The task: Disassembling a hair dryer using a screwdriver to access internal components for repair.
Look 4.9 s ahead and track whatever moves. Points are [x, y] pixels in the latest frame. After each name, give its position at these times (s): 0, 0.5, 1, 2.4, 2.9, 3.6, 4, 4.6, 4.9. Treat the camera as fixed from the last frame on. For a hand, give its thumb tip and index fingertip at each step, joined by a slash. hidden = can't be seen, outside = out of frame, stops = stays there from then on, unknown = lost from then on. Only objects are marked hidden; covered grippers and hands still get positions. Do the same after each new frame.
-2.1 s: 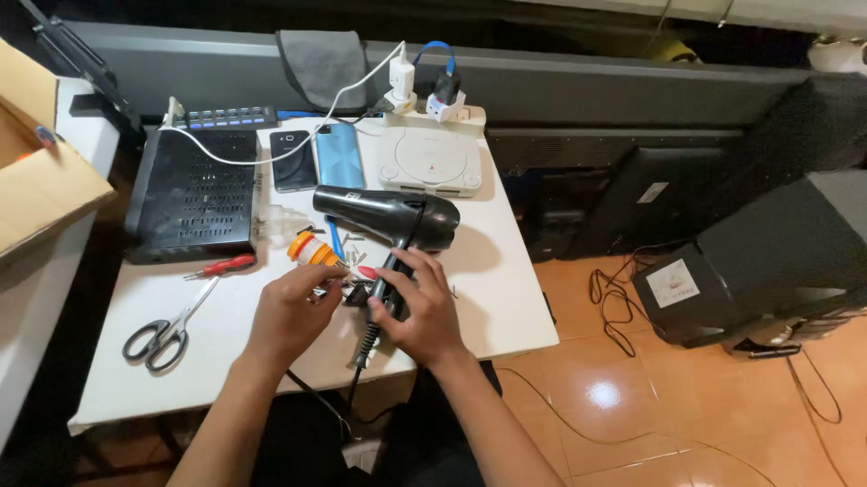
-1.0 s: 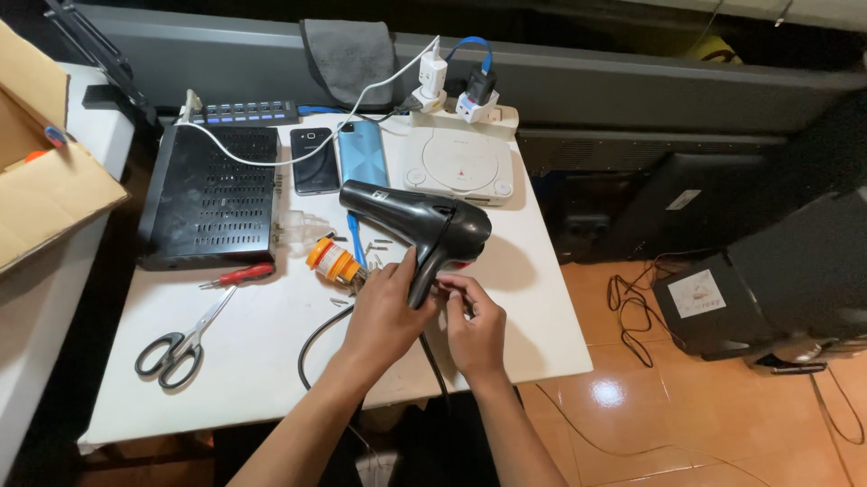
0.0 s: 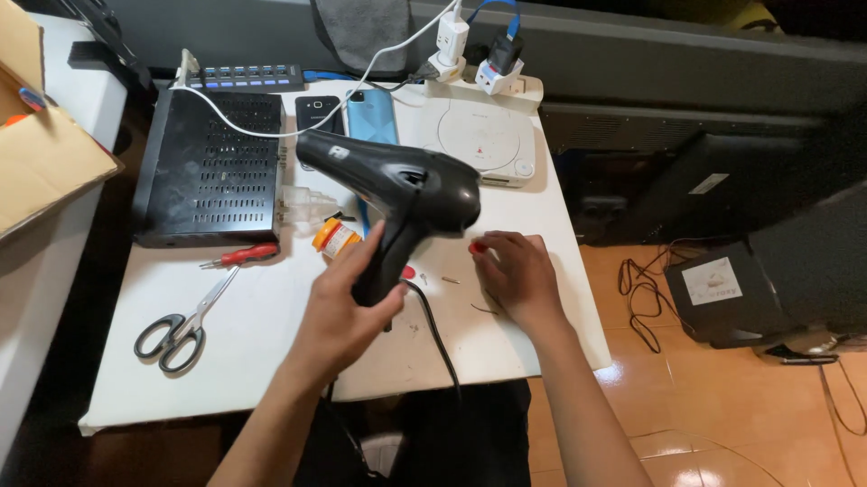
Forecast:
black hair dryer: [420, 195] [456, 228] [501, 256] [496, 264] [511, 265] [506, 264] [508, 264] [504, 262] [498, 257]
red oval plastic cap: [478, 248] [531, 239] [565, 231] [551, 224] [526, 240] [526, 245] [525, 246] [522, 244] [513, 238]
left hand: [402, 289]/[381, 219] [436, 319]/[420, 248] [481, 319]/[478, 275] [548, 246]/[545, 210] [519, 254]/[531, 239] [522, 246]/[528, 238] [516, 242]/[524, 243] [510, 262]/[520, 243] [505, 259]/[504, 236]
right hand: [477, 255]/[479, 244] [529, 242]/[525, 231] [566, 237]/[565, 221] [549, 237]/[560, 221] [532, 274]/[554, 245] [520, 259]/[529, 244] [516, 265]/[530, 243] [511, 262]/[529, 247] [511, 261]/[521, 241]

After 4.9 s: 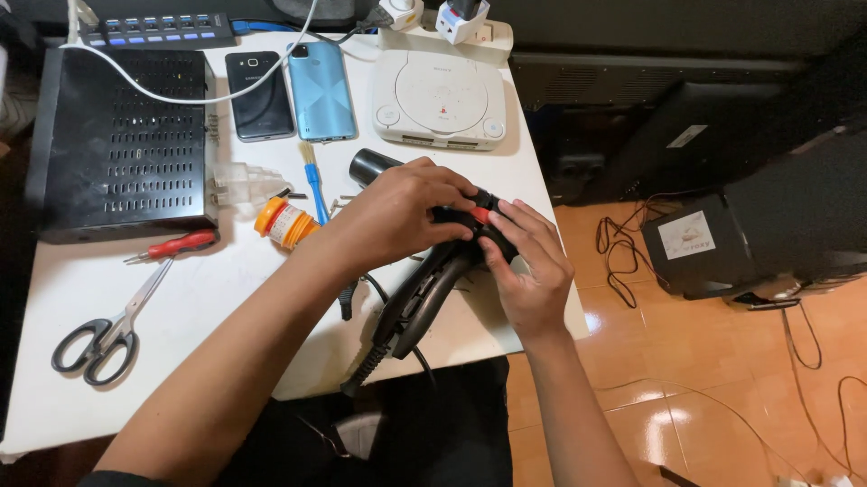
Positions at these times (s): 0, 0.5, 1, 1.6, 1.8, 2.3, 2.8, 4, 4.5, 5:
black hair dryer: [465, 235] [462, 227] [461, 222] [461, 222] [462, 221] [463, 224] [457, 214] [376, 173] [396, 193] [399, 208]
red oval plastic cap: [480, 214] [474, 206] [472, 200] [473, 204] [473, 204] [473, 198] [471, 196] hidden hidden hidden
left hand: [473, 237]/[472, 210] [464, 242]/[464, 184] [464, 245]/[467, 184] [446, 247]/[467, 181] [454, 247]/[470, 178] [454, 262]/[462, 192] [436, 300]/[419, 249] [361, 308]/[395, 268] [387, 317]/[407, 294] [364, 325]/[408, 296]
right hand: [480, 237]/[490, 215] [470, 237]/[487, 203] [466, 235]/[469, 201] [458, 262]/[494, 204] [456, 262]/[493, 204] [452, 260]/[490, 196] [453, 255]/[491, 191] [364, 301]/[385, 239] [364, 269]/[390, 266] [426, 266]/[466, 264]

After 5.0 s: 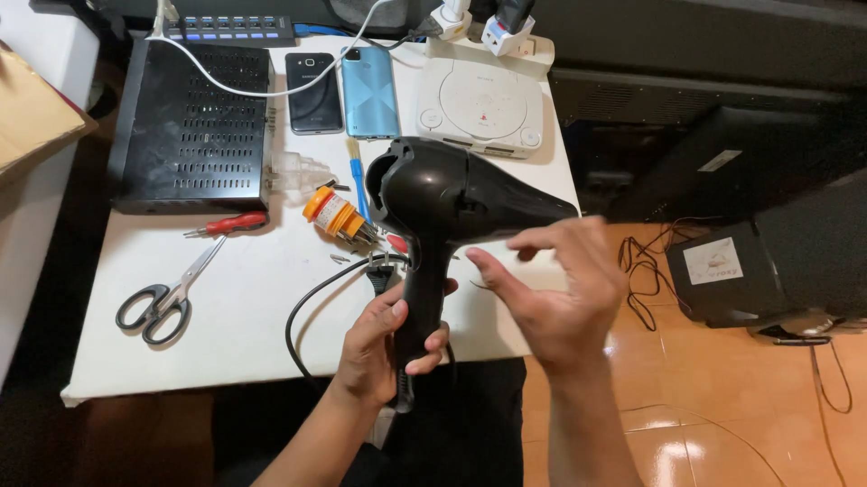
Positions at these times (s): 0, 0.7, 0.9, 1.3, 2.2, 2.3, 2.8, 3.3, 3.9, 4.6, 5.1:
black hair dryer: [444, 200] [472, 266] [481, 259] [499, 259] [519, 246] [534, 241] [521, 223] [512, 222] [512, 233] [515, 230] [508, 233]
red oval plastic cap: [397, 242] [397, 242] [397, 242] [397, 242] [397, 242] [397, 242] [409, 235] [420, 228] [517, 214] [516, 228] [515, 222]
left hand: [404, 306]/[444, 285] [409, 346]/[454, 345] [412, 335]/[456, 330] [425, 325]/[446, 288] [455, 351]/[433, 294] [453, 356]/[433, 304] [407, 244]/[408, 237] [412, 232]/[413, 229] [520, 217]/[522, 198] [516, 232]/[515, 221] [510, 220]/[516, 203]
right hand: [471, 252]/[508, 253] [486, 328]/[451, 213] [480, 313]/[473, 212] [489, 309]/[500, 215] [514, 286]/[521, 193] [527, 286]/[536, 190] [510, 271]/[522, 171] [502, 273]/[517, 165] [491, 274]/[507, 160] [488, 275]/[502, 170] [518, 228]/[504, 167]

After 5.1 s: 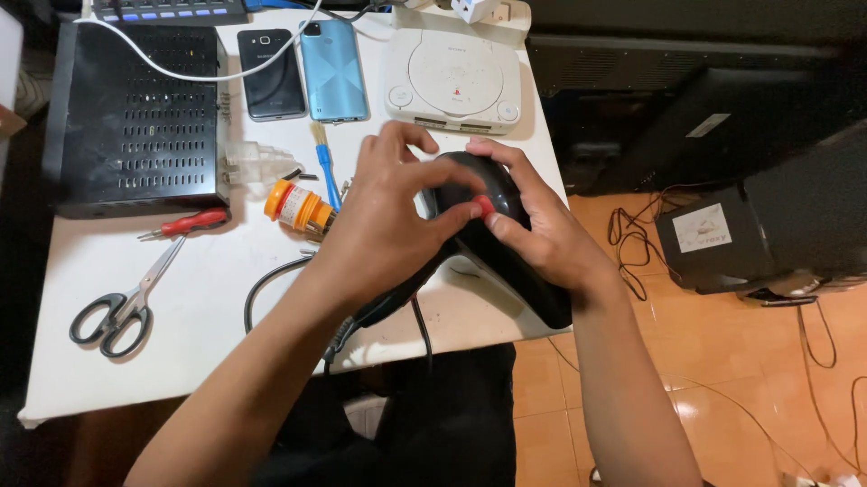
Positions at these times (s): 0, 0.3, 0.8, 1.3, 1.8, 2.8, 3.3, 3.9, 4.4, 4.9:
black hair dryer: [477, 221] [467, 216] [464, 210] [460, 210] [452, 211] [451, 206] [450, 207] [449, 210] [458, 195] [460, 176]
red oval plastic cap: [485, 207] [481, 206] [482, 198] [477, 195] [469, 194] [472, 189] [465, 193] [465, 195] [491, 188] [516, 163]
left hand: [478, 207]/[483, 187] [480, 202]/[481, 139] [479, 188]/[463, 171] [472, 182]/[463, 170] [454, 198]/[441, 166] [416, 260]/[421, 226] [468, 156]/[466, 155] [461, 156]/[463, 157] [440, 141]/[462, 168] [448, 144]/[452, 143]
right hand: [486, 215]/[470, 148] [489, 203]/[465, 148] [486, 203]/[483, 142] [475, 210]/[487, 167] [467, 207]/[474, 165] [475, 203]/[479, 180] [457, 207]/[478, 173] [461, 210]/[479, 173] [479, 201]/[491, 150] [509, 167]/[512, 167]

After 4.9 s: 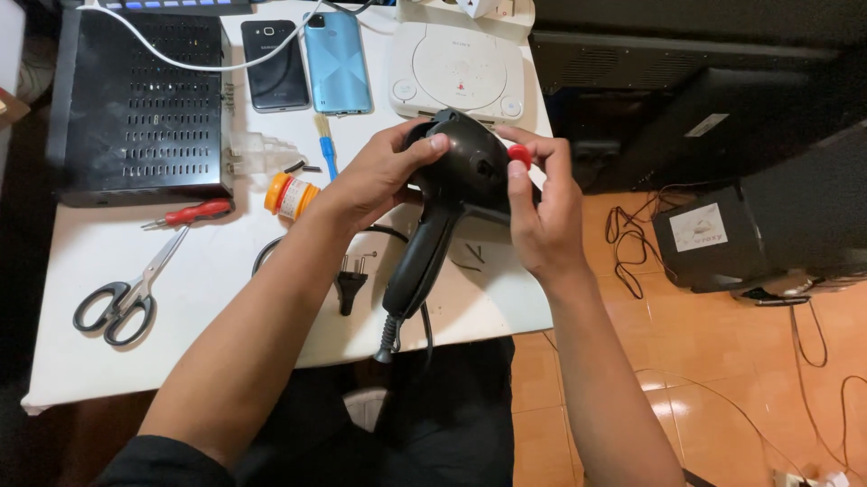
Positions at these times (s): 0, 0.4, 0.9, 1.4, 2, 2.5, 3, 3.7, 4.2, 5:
black hair dryer: [463, 169] [453, 143] [492, 191] [484, 217] [480, 215] [476, 225] [482, 222] [479, 222] [476, 216] [478, 215]
red oval plastic cap: [519, 156] [530, 180] [542, 206] [551, 228] [583, 230] [543, 225] [540, 237] [550, 236] [549, 230] [553, 224]
left hand: [452, 136]/[455, 136] [500, 146]/[455, 73] [520, 236]/[488, 122] [508, 268]/[516, 195] [472, 210]/[469, 172] [479, 215]/[483, 205] [475, 231]/[500, 193] [473, 233]/[494, 195] [465, 249]/[480, 174] [470, 246]/[483, 170]
right hand: [513, 159]/[515, 160] [569, 176]/[543, 169] [542, 188]/[525, 202] [542, 221]/[541, 247] [520, 227]/[574, 237] [491, 238]/[538, 237] [472, 244]/[535, 237] [467, 249]/[539, 232] [461, 249]/[537, 227] [471, 251]/[541, 219]

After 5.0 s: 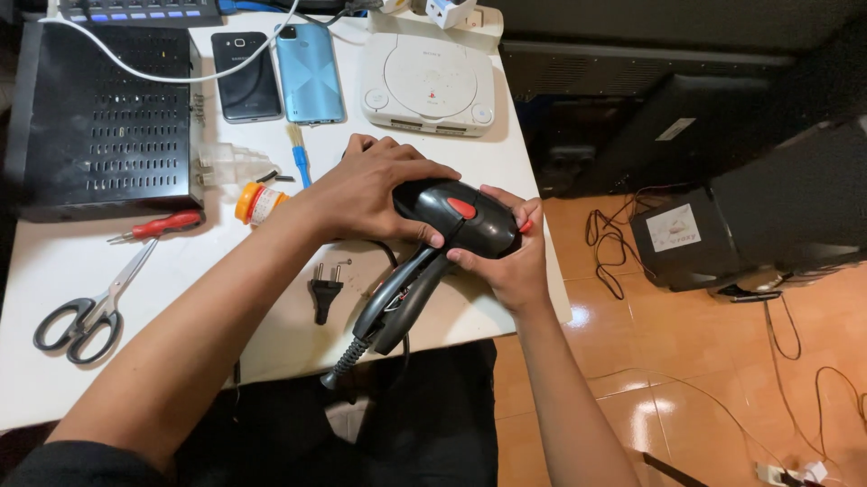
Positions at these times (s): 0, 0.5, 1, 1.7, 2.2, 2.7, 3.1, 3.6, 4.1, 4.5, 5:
black hair dryer: [451, 221] [456, 222] [463, 224] [463, 228] [460, 231] [459, 230] [451, 235] [446, 235] [451, 238] stops
red oval plastic cap: [462, 208] [464, 207] [460, 207] [457, 204] [458, 205] [459, 206] [455, 207] [450, 205] [468, 205] [479, 194] [402, 187]
red oval plastic cap: [524, 227] [526, 223] [531, 220] [526, 222] [522, 219] [524, 226] [522, 217] [501, 230] [527, 230] [549, 221] [577, 239]
left hand: [443, 251]/[455, 177] [455, 244]/[479, 201] [450, 239]/[469, 213] [469, 218]/[467, 212] [478, 213]/[471, 214] [454, 238]/[474, 198] [450, 243]/[470, 190] [457, 240]/[468, 191] [470, 230]/[475, 194] [479, 200]/[489, 184] [406, 196]/[420, 189]
right hand: [446, 256]/[514, 224] [454, 256]/[517, 222] [458, 256]/[519, 223] [452, 259]/[514, 222] [449, 255]/[511, 218] [451, 257]/[518, 223] [471, 217]/[519, 227] [461, 216]/[499, 233] [487, 207]/[527, 235] [484, 201]/[539, 231] [537, 236]/[567, 237]

